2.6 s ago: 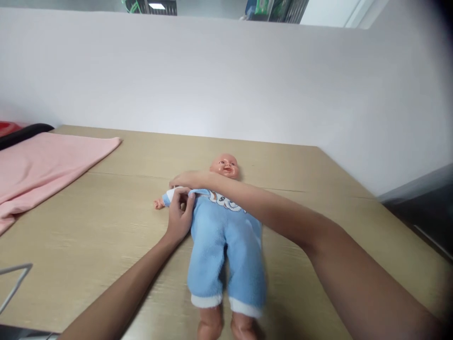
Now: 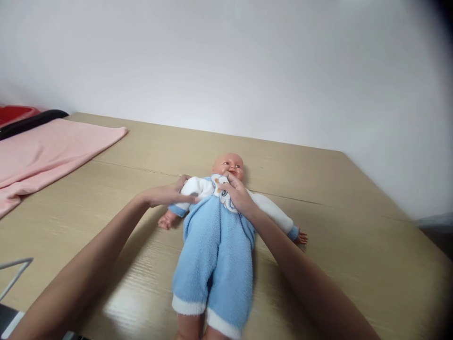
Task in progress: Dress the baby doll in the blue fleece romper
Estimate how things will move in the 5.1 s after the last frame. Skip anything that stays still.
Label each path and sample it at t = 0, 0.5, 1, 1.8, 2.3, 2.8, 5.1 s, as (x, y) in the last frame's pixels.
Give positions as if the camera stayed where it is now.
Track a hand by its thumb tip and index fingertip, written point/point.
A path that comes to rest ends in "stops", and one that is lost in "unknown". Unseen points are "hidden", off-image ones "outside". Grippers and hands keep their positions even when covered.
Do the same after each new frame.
left hand: (196, 199)/(196, 184) (179, 204)/(179, 195) (193, 203)/(193, 209) (186, 196)/(187, 197) (250, 203)/(249, 199) (258, 213)/(259, 209) (230, 186)/(238, 179)
right hand: (217, 184)/(222, 184) (213, 184)/(220, 185) (214, 187)/(216, 183) (250, 201)/(249, 194) (286, 231)/(289, 217) (250, 213)/(258, 206) (277, 221)/(268, 205)

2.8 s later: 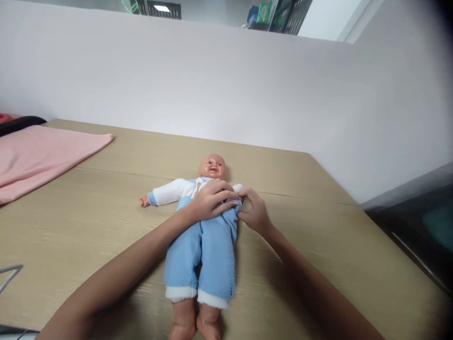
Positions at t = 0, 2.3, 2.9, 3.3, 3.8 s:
left hand: (238, 203)/(239, 201) (216, 185)/(222, 178) (216, 190)/(217, 185) (179, 202)/(181, 201) (179, 198)/(180, 196)
right hand: (233, 206)/(239, 199) (255, 210)/(248, 198) (259, 208)/(255, 196) (231, 213)/(232, 215) (230, 204)/(234, 205)

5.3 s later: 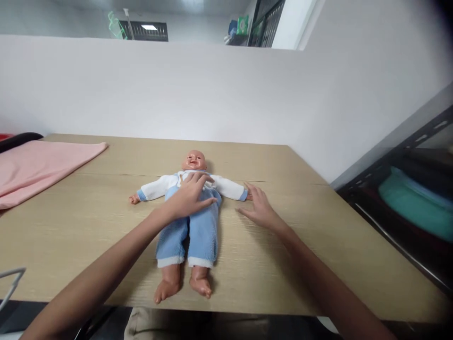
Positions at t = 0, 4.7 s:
baby doll: (191, 202) (173, 186)
blue fleece romper: (189, 217) (163, 207)
left hand: (214, 199)/(215, 184) (167, 144)/(179, 152)
right hand: (236, 206)/(241, 186) (202, 187)/(199, 181)

